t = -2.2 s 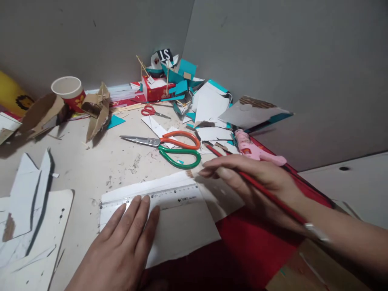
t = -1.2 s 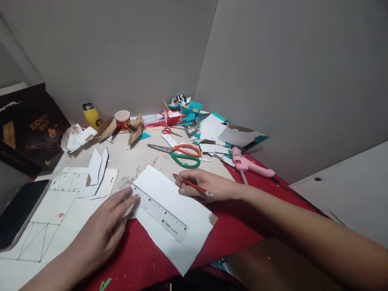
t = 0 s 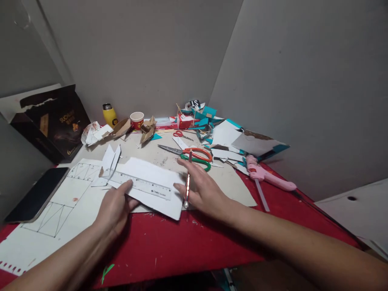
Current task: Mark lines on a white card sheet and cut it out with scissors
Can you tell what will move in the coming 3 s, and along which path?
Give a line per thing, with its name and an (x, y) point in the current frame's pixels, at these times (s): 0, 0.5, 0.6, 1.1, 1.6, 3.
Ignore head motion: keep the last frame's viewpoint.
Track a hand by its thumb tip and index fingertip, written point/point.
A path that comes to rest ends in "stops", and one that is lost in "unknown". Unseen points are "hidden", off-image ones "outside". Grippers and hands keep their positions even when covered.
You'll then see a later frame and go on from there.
white card sheet: (149, 186) (170, 193) (171, 193) (175, 193) (174, 194) (175, 198)
clear plastic ruler: (141, 184) (165, 197) (167, 195) (171, 195) (173, 192) (174, 181)
red pencil: (188, 181) (204, 209) (213, 211) (220, 205) (223, 207) (222, 196)
left hand: (135, 182)/(134, 180) (137, 224)/(144, 200) (140, 227)/(148, 198) (151, 224)/(157, 183) (158, 231)/(163, 190) (171, 225)/(174, 184)
right hand: (178, 186)/(176, 163) (196, 212)/(187, 192) (203, 212)/(193, 191) (209, 208)/(202, 186) (213, 211)/(205, 184) (212, 207)/(204, 186)

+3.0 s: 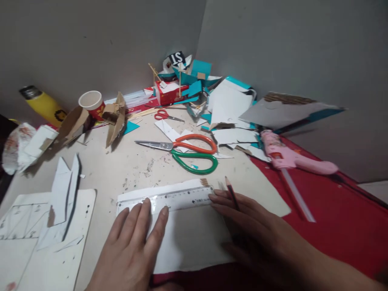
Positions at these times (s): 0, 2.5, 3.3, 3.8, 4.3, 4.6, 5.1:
clear plastic ruler: (165, 202) (161, 204) (161, 204) (161, 205) (163, 206) (162, 209) (162, 210)
red pencil: (241, 220) (240, 219) (243, 230) (311, 266) (142, 181) (140, 183) (136, 182)
left hand: (174, 283)/(165, 212) (172, 270)/(169, 214) (168, 267)/(168, 214) (170, 271)/(168, 215) (180, 282)/(170, 215) stops
right hand: (227, 232)/(211, 208) (231, 236)/(211, 215) (229, 233)/(211, 213) (236, 246)/(197, 211) (127, 190)/(128, 199) (125, 191)/(126, 199) (122, 192)/(123, 199)

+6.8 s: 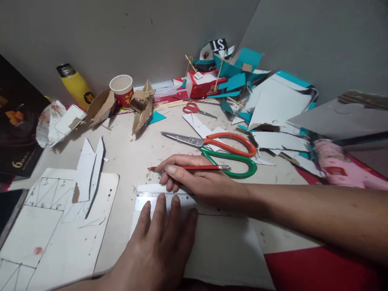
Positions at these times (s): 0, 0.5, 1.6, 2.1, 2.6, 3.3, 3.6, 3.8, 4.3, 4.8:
red pencil: (189, 168) (191, 164) (193, 164) (244, 118) (361, 174) (169, 166) (165, 165) (162, 162) (159, 161) (165, 160)
left hand: (202, 286)/(193, 215) (200, 281)/(193, 215) (193, 280)/(186, 210) unknown
right hand: (165, 168)/(155, 174) (165, 164)/(155, 169) (167, 164)/(156, 169) (205, 121)/(196, 127) (265, 168)/(240, 175) (154, 175)/(158, 184) (151, 175)/(155, 183) (150, 174)/(154, 181) (149, 174)/(153, 181) (155, 174)/(160, 182)

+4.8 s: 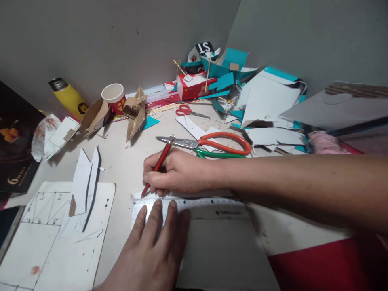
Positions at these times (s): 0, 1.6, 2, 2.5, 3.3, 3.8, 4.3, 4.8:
clear plastic ruler: (188, 209) hidden hidden hidden (181, 207) stops
red pencil: (158, 167) (184, 167) (194, 172) (210, 177) (241, 186) (283, 191) (367, 199) hidden
right hand: (150, 181)/(153, 190) (177, 186)/(191, 190) (182, 189)/(200, 192) (195, 192)/(213, 195) (217, 195)/(241, 206) (242, 193)/(273, 211) unknown

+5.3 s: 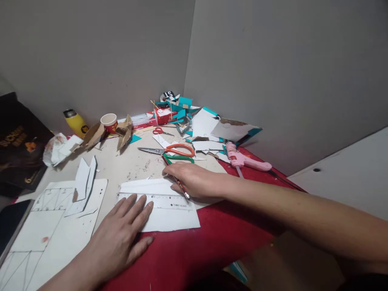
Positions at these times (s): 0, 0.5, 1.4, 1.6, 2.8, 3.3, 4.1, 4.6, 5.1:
white card sheet: (159, 205) (159, 221) (128, 213) (129, 205) (153, 201) stops
clear plastic ruler: (154, 201) (142, 215) (115, 211) (116, 206) (115, 200) (137, 192) (136, 184) (138, 180) (138, 180)
red pencil: (176, 179) (179, 194) (165, 189) (162, 179) (168, 160) (170, 167) (163, 176) (167, 166) (169, 166)
left hand: (148, 236)/(153, 206) (130, 244)/(136, 216) (110, 198)/(114, 189) (111, 192)/(113, 178) (83, 172)/(85, 169) (95, 179)/(96, 175) (113, 183)/(114, 177) (114, 178)/(115, 174) (116, 204)/(116, 188)
right hand: (175, 186)/(165, 179) (176, 208)/(173, 200) (145, 194)/(153, 197) (139, 182)/(144, 189) (155, 160)/(153, 154) (157, 168)/(153, 165) (155, 178)/(146, 171) (163, 167)/(151, 157) (169, 166)/(155, 161)

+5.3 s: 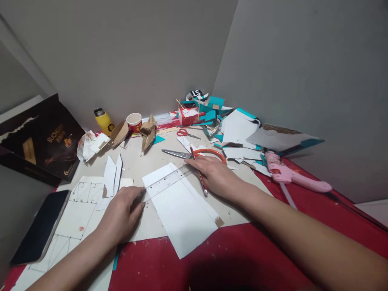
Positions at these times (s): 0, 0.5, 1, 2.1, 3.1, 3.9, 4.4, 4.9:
clear plastic ruler: (164, 184) (163, 183) (159, 186) (162, 189) (152, 186) (155, 187) stops
red pencil: (199, 170) (204, 167) (205, 159) (207, 168) (202, 178) (200, 180) stops
large scissors with orange and green handles: (193, 157) (192, 158) (196, 154) (201, 153) stops
left hand: (144, 204)/(148, 190) (141, 205)/(143, 194) (139, 198)/(139, 192) (136, 195)/(138, 190) (134, 193)/(130, 197) (146, 204)/(146, 193) (144, 200)/(146, 191) (143, 200)/(145, 192)
right hand: (199, 170)/(183, 163) (199, 170)/(190, 157) (202, 167)/(196, 152) (188, 168)/(188, 168) (189, 174)/(181, 171) (187, 176)/(179, 173) stops

